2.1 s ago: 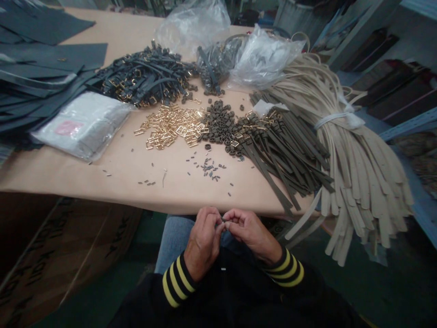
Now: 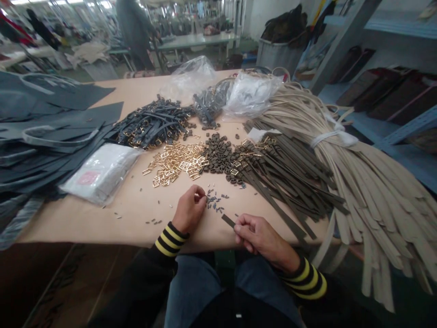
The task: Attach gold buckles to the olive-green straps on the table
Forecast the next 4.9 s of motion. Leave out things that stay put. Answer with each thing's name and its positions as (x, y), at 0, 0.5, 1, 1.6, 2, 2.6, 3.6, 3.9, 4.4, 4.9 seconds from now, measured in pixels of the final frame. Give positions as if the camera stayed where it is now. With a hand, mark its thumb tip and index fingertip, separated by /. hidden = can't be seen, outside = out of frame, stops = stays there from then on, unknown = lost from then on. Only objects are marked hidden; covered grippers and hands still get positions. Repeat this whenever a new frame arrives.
olive-green strap: (231, 223) (240, 227) (239, 232) (239, 249) (240, 251) (226, 242) (240, 221) (241, 230) (244, 210) (242, 225)
gold buckle: hidden hidden hidden hidden hidden hidden (219, 213) (233, 230) (235, 220) (234, 243)
gold buckle: hidden hidden hidden hidden hidden hidden (216, 208) (216, 207) (216, 206) (208, 216)
small olive keeper loop: (206, 194) (228, 239) (227, 239) (228, 242) (238, 249) (226, 242) (241, 222) (243, 232) (245, 212) (246, 229)
left hand: (206, 199)/(205, 198) (229, 241)/(223, 236) (227, 245)/(221, 239) (228, 248)/(225, 241) (238, 255)/(236, 246) (225, 238)/(226, 253) (211, 219)/(218, 218) (231, 251)/(242, 245) (217, 216)/(223, 207) (234, 239)/(231, 246)
right hand: (232, 226)/(236, 234) (230, 239)/(230, 238) (242, 238)/(243, 251) (244, 249)/(247, 262) (240, 250)/(252, 269) (230, 245)/(236, 257) (236, 229)/(239, 237) (236, 239)/(238, 249) (238, 219)/(238, 222) (236, 239)/(236, 242)

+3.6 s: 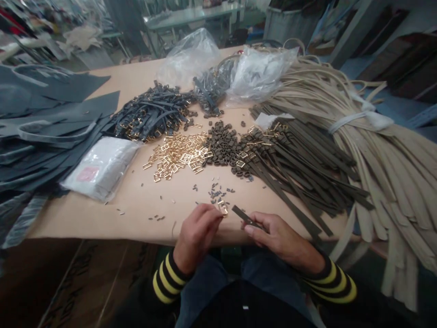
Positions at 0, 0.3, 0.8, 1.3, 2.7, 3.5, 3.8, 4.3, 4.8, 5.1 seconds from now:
olive-green strap: (247, 219) (249, 228) (251, 206) (250, 223) (250, 238) (254, 250) (258, 268) (247, 270) (242, 263) (239, 262)
gold buckle: (224, 210) (239, 228) (242, 216) (241, 243) (243, 249) (243, 257) (246, 263) (253, 272) (252, 271) (250, 268)
gold buckle: (221, 205) (221, 204) (221, 202) (212, 212) stops
small olive keeper loop: (249, 220) (251, 230) (253, 208) (254, 228) (253, 241) hidden hidden hidden hidden hidden
left hand: (216, 217)/(223, 215) (239, 250)/(250, 245) (222, 212)/(228, 202) (242, 238)/(238, 245) (250, 252)/(253, 264) (242, 253)/(239, 259) (246, 261)/(244, 266) (262, 276)/(257, 277) (253, 268)/(249, 268) (249, 262)/(246, 265)
right hand: (244, 227)/(247, 236) (244, 239)/(246, 249) (245, 215)/(245, 219) (244, 238)/(243, 240) (249, 250)/(250, 257) (263, 258)/(265, 269) (266, 275)/(266, 283) (257, 278)/(248, 267) (259, 271)/(255, 273) (259, 271)/(254, 273)

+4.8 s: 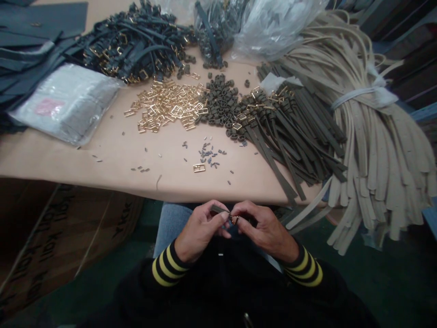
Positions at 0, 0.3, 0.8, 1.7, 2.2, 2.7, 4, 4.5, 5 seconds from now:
olive-green strap: (222, 212) (219, 211) (224, 211) (231, 231) (229, 234) (228, 229) stops
gold buckle: (230, 219) (228, 217) (231, 215) (234, 221) (229, 228) (226, 225) (221, 227) stops
left hand: (232, 215)/(228, 216) (229, 211)/(226, 214) (227, 212)/(225, 213) (229, 229)/(235, 228) (229, 234)/(223, 235) (230, 229)/(220, 227) (229, 235)/(214, 225) (228, 230)/(212, 228) (220, 225)/(214, 220)
right hand: (236, 219)/(232, 220) (236, 219)/(231, 221) (232, 215)/(233, 214) (233, 226)/(231, 225) (228, 232)/(229, 232) (227, 228)/(227, 229) (230, 232)/(228, 230) (235, 232)/(235, 233) (236, 231)/(236, 231)

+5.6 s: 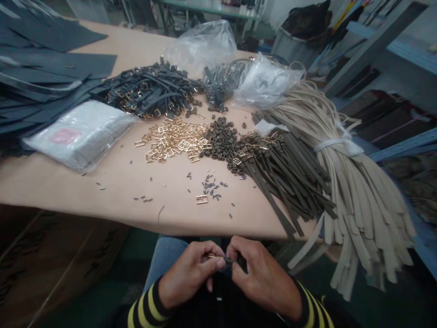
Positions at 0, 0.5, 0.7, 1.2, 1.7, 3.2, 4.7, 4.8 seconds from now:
olive-green strap: (229, 262) (246, 220) (246, 221) (247, 222) (257, 222) (262, 226) (244, 258) (246, 260)
gold buckle: (216, 258) hidden hidden hidden hidden hidden (227, 257) (228, 258)
small olive keeper loop: hidden (234, 221) (232, 221) (232, 227) (238, 231) hidden hidden hidden
small olive keeper loop: hidden hidden (241, 172) (245, 175) (238, 240) (235, 244) (240, 258) (242, 261)
left hand: (230, 262)/(224, 264) (224, 224)/(218, 233) (223, 224)/(217, 232) (223, 230)/(216, 238) (229, 237)/(223, 246) (233, 244)/(228, 250) (236, 263)/(232, 258) (236, 264)/(232, 258)
right hand: (238, 265)/(235, 267) (245, 181)/(240, 180) (244, 173)/(240, 172) (246, 180)/(244, 176) (242, 240)/(235, 240) (242, 243)/(238, 246) (247, 265)/(236, 249) (246, 275)/(234, 257)

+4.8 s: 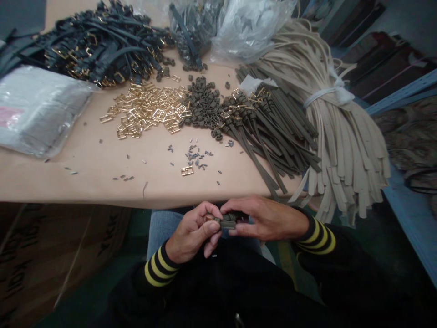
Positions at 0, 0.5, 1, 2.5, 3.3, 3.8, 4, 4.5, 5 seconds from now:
olive-green strap: (234, 220) (227, 219) (226, 218) (228, 222) (262, 108) (257, 125) stops
olive-green strap: hidden hidden hidden hidden hidden hidden (296, 101) (215, 203) (211, 215)
gold buckle: (214, 220) (210, 219) (212, 220) (209, 221) (261, 94) (255, 93) stops
left hand: (219, 223)/(217, 220) (220, 221)/(220, 221) (221, 224)/(218, 221) (217, 216)/(218, 224) (214, 163)/(213, 153) (197, 169)/(199, 162) (194, 166)/(196, 160) (195, 189)/(192, 203) (206, 206)/(200, 215)
right hand: (231, 231)/(220, 219) (226, 222)/(230, 225) (225, 225)/(225, 227) (227, 223)/(231, 232) (258, 109)/(259, 121) (275, 105)/(276, 107) (290, 98)/(291, 106) (236, 214)/(240, 221) (216, 222)/(213, 216)

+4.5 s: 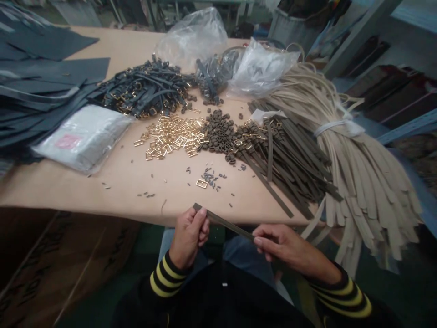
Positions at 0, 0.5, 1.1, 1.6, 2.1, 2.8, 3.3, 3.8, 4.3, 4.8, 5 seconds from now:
olive-green strap: (229, 225) (225, 237) (226, 239) (224, 247) (221, 237) (222, 236) (229, 192) (230, 191) (230, 216) (234, 229) (235, 232)
small olive keeper loop: hidden hidden hidden hidden hidden hidden hidden (212, 145) (218, 209) (224, 225) (229, 230)
left hand: (211, 209)/(207, 222) (220, 227)/(213, 236) (224, 244)/(229, 241) (220, 246)/(226, 251) (213, 235)/(217, 236) (216, 236)/(224, 230) (205, 150)/(208, 154) (211, 148)/(214, 151) (218, 208)/(215, 213) (223, 226)/(222, 230) (229, 233)/(223, 228)
right hand: (250, 238)/(253, 246) (229, 244)/(226, 238) (228, 246)/(226, 243) (228, 253)/(223, 254) (228, 243)/(228, 244) (224, 236)/(227, 243) (230, 192)/(233, 203) (234, 192)/(236, 203) (235, 220)/(238, 228) (240, 234)/(244, 241) (238, 235)/(242, 244)

